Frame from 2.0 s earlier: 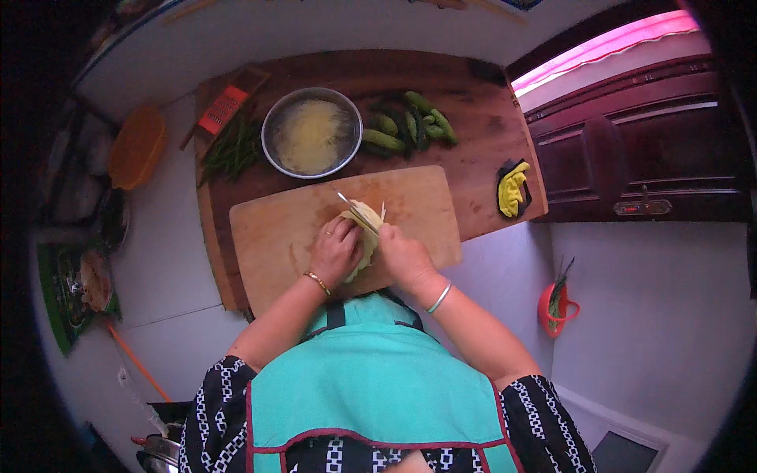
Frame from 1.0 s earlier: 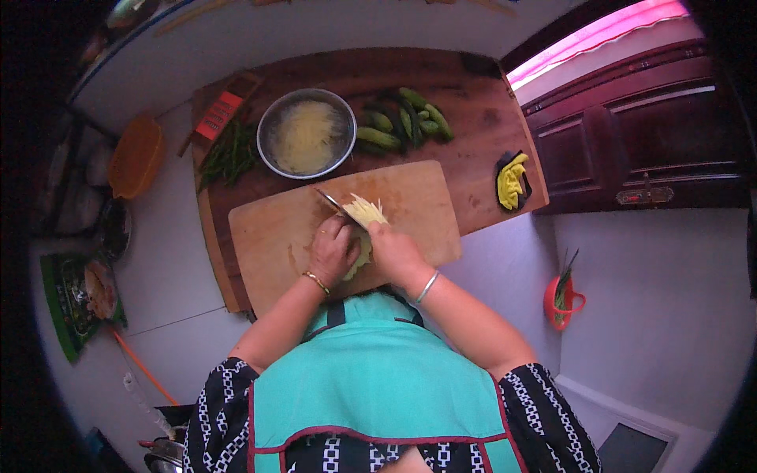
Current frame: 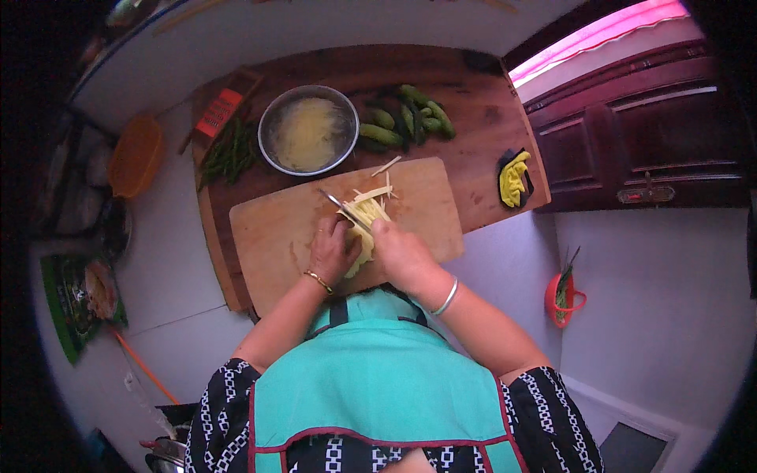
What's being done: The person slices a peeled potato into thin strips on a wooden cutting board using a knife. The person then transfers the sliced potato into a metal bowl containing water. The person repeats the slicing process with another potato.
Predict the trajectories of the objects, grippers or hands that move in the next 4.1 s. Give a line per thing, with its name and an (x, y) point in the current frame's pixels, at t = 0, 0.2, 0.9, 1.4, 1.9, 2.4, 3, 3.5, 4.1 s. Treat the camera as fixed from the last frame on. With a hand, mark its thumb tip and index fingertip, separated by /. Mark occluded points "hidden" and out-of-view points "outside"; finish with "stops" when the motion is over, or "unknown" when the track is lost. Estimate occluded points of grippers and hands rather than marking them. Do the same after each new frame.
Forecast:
kitchen cleaver: (348, 212) (349, 214) (345, 220) (350, 220) (348, 219) (342, 224) (344, 221) (342, 223) (339, 230)
left hand: (357, 240)/(350, 223) (357, 240)/(350, 223) (354, 246)/(352, 232) (353, 246)/(352, 233) (352, 246)/(350, 233) (350, 246)/(347, 235) (350, 246)/(347, 234) (337, 279)/(349, 259) (336, 273)/(349, 253)
right hand: (381, 243)/(382, 233) (380, 245)/(381, 236) (380, 250)/(380, 242) (381, 249)/(383, 243) (383, 251)/(384, 245) (381, 255)/(381, 248) (380, 256)/(381, 248) (378, 255)/(379, 245) (377, 262)/(378, 253)

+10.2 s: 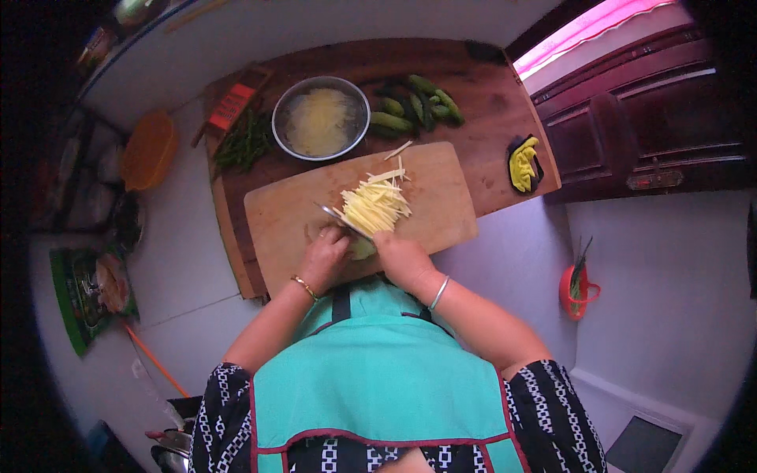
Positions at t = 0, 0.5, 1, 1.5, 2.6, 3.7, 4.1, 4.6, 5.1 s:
kitchen cleaver: (348, 221) (345, 220) (342, 222) (346, 221) (335, 227) (333, 233) (332, 234) (335, 229) (332, 236)
left hand: (348, 251)/(353, 238) (348, 253)/(351, 241) (350, 253)/(352, 240) (348, 253)/(350, 243) (346, 255)/(346, 247) (344, 255)/(345, 249) stops
right hand: (386, 247)/(383, 240) (387, 251)/(383, 243) (385, 253)/(382, 245) (386, 252)/(384, 244) (378, 256)/(376, 248) (374, 260)/(373, 251) stops

